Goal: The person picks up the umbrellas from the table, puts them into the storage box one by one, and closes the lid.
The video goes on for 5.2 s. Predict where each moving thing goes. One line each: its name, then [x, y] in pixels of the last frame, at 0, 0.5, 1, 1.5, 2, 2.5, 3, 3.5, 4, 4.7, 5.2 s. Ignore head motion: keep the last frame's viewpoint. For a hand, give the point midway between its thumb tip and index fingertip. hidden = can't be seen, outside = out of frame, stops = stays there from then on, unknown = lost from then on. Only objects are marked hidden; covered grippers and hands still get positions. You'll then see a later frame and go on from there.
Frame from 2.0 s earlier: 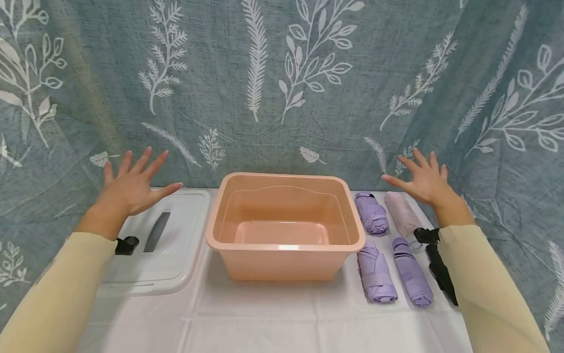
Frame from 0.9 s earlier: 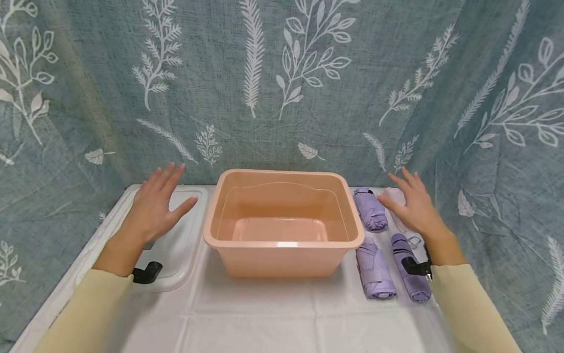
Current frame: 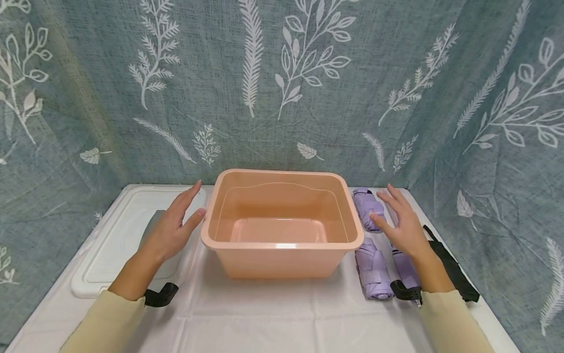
left hand: [196, 195] [193, 194] [198, 197] [202, 197] [204, 201] stops
right hand: [360, 204] [358, 213] [359, 224] [356, 237] [354, 243] [353, 247] [352, 249] [352, 249] [353, 253] [354, 256] [354, 258]

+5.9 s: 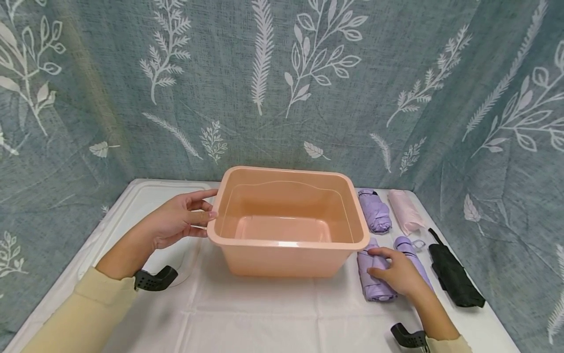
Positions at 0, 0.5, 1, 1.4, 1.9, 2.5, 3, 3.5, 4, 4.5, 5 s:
thick lavender folded umbrella: [375, 271] [373, 271] [372, 271] [373, 272] [376, 265] [387, 249] [393, 229] [379, 205] [355, 198] [333, 191] [312, 189]
right hand: [354, 259] [351, 258] [351, 257] [354, 256] [359, 251] [369, 240] [378, 219] [363, 196] [338, 188] [316, 181] [293, 178]

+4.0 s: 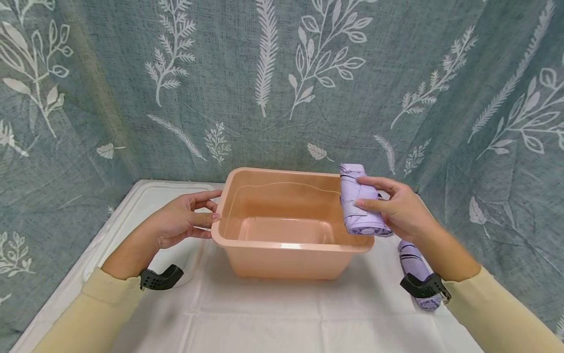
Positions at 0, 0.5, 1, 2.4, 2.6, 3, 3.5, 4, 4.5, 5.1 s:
thick lavender folded umbrella: [360, 200] [337, 193] [316, 191] [281, 198] [279, 200] [272, 210] [261, 225] [256, 229] stops
right hand: [342, 190] [320, 183] [297, 180] [262, 190] [260, 193] [254, 203] [243, 222] [240, 227] [242, 231] [249, 232]

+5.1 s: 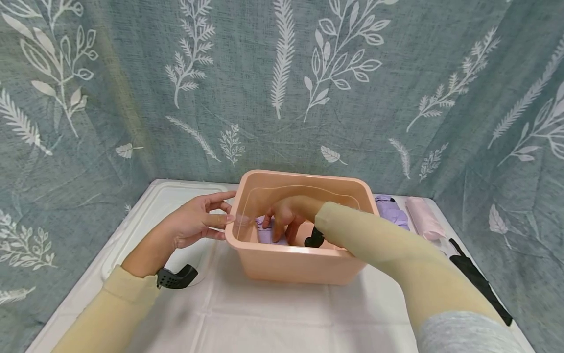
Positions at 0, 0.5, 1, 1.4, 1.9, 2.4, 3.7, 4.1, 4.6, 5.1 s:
right hand: [262, 233] [251, 233] [255, 228] [264, 207] [285, 195] [325, 195] [407, 239] [416, 249] [416, 258] [413, 265]

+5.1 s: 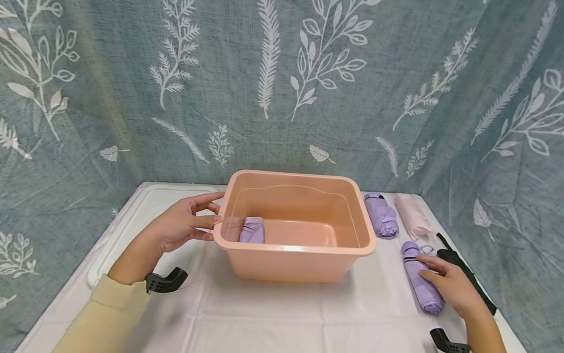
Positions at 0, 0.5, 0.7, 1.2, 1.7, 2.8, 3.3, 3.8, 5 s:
slim lavender folded umbrella with dark stripes: [422, 278] [422, 278] [422, 278] [418, 277] [414, 277] [408, 265] [407, 254] [405, 234] [344, 202]
right hand: [401, 261] [402, 266] [401, 266] [395, 268] [388, 269] [388, 254] [389, 246] [390, 227] [327, 194]

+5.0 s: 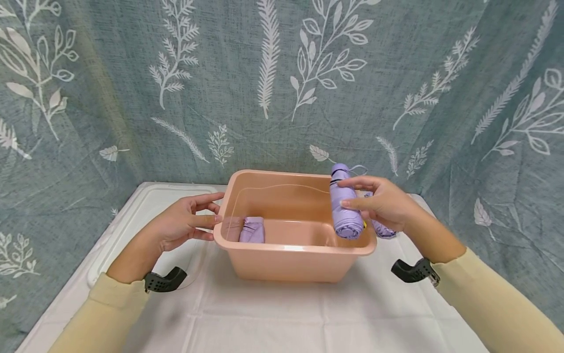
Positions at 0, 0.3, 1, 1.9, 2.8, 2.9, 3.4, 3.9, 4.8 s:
slim lavender folded umbrella with dark stripes: [345, 202] [333, 197] [312, 196] [286, 216] [278, 229] stops
right hand: [327, 194] [314, 188] [291, 188] [262, 215] [259, 235] [259, 237] [259, 239] [255, 237] [264, 221]

